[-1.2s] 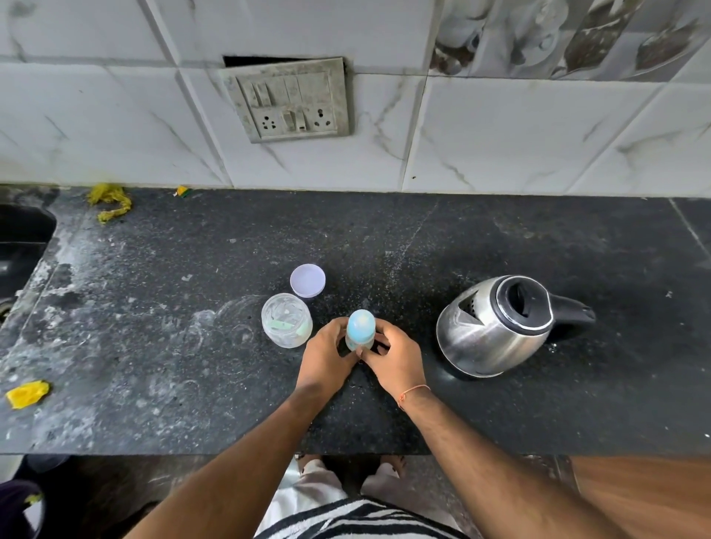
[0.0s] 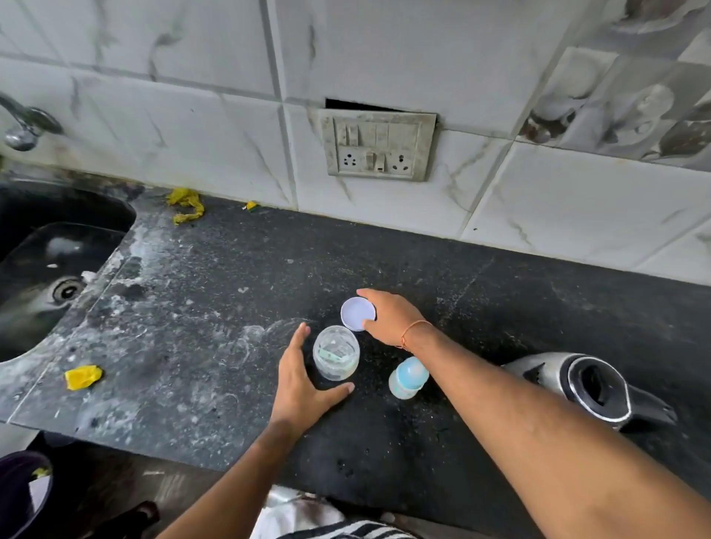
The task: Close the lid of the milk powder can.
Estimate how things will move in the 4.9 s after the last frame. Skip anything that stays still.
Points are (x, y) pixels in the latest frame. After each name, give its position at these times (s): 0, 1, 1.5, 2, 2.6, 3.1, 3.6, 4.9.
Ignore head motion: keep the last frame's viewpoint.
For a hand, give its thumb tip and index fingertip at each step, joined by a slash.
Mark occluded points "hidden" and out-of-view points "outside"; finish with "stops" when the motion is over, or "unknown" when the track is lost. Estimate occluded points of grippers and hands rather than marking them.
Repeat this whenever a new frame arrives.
round lavender lid: (358, 313) (330, 357) (319, 365) (320, 368) (321, 371) (320, 364) (320, 368) (334, 358)
clear plastic milk powder jar: (336, 353) (324, 373) (323, 375) (325, 374) (330, 377) (330, 376) (329, 377) (333, 369)
left hand: (352, 389)/(305, 327) (344, 400)/(325, 350) (342, 403)/(329, 355) (341, 400)/(328, 357) (342, 400)/(325, 356) (341, 401)/(327, 353) (341, 399)/(324, 353) (347, 401)/(321, 340)
right hand: (368, 322)/(361, 288) (337, 381)/(336, 346) (312, 389)/(324, 343) (317, 390)/(315, 350) (339, 385)/(306, 370) (305, 380)/(333, 342) (332, 382)/(302, 356) (346, 401)/(375, 352)

